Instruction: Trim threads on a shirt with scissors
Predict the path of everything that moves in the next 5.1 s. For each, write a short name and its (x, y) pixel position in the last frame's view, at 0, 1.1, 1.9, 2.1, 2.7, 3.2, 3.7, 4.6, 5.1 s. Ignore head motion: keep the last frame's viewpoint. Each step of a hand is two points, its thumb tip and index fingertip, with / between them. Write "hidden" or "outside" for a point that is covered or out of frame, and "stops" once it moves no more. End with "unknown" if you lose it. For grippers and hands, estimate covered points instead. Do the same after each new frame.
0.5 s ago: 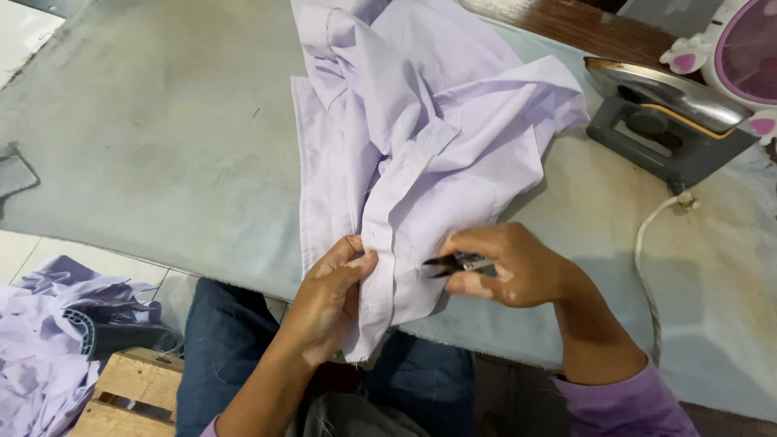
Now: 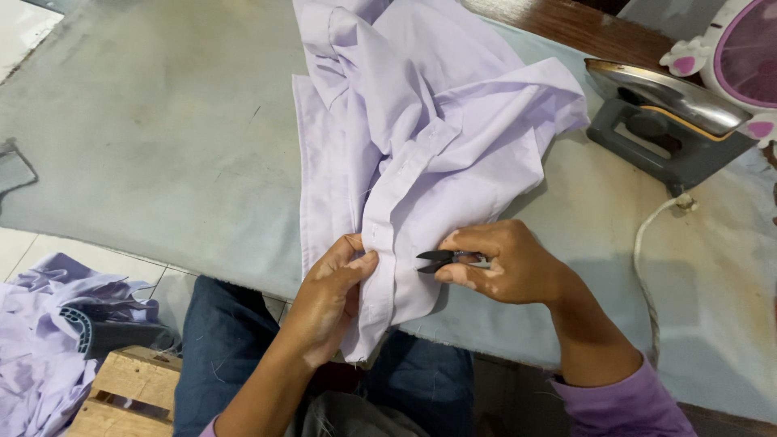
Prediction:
black thread snips: (450, 259) (461, 250) (448, 256) (445, 263) (448, 261) (466, 252) (461, 285) (451, 264) (444, 252)
left hand: (377, 255)/(382, 248) (379, 255)/(380, 252) (369, 252)/(377, 244) (371, 252)/(377, 247) (374, 256)/(380, 249) (379, 264)/(384, 254) (394, 296)/(403, 257) (407, 317)/(416, 282) (399, 280)/(399, 256)
right hand: (437, 277)/(438, 261) (441, 275)/(436, 256) (431, 271)/(448, 258) (429, 277)/(445, 266) (434, 274)/(461, 274) (440, 274)/(442, 254) (422, 317)/(422, 299) (424, 280)/(408, 254) (436, 266)/(437, 254)

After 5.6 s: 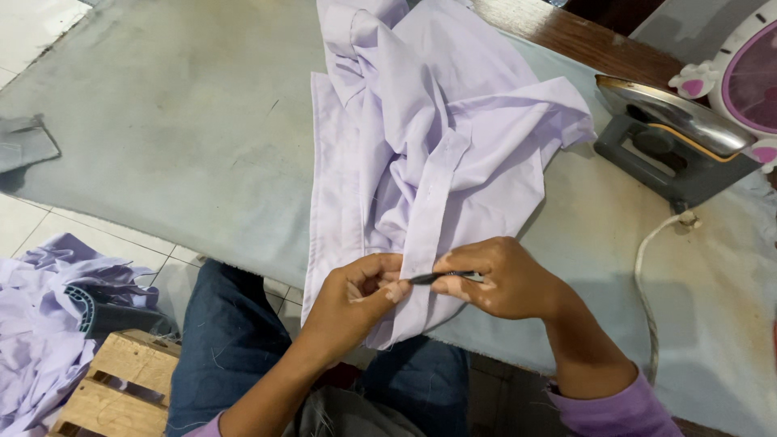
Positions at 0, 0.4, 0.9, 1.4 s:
black thread snips: (442, 277) (459, 241) (456, 246) (452, 256)
left hand: (406, 287)/(410, 264) (414, 332)/(407, 330) (409, 276)/(415, 255) (404, 282)/(417, 258)
right hand: (435, 288)/(431, 280) (440, 259)/(450, 249) (448, 261)/(451, 245) (440, 272)/(446, 252)

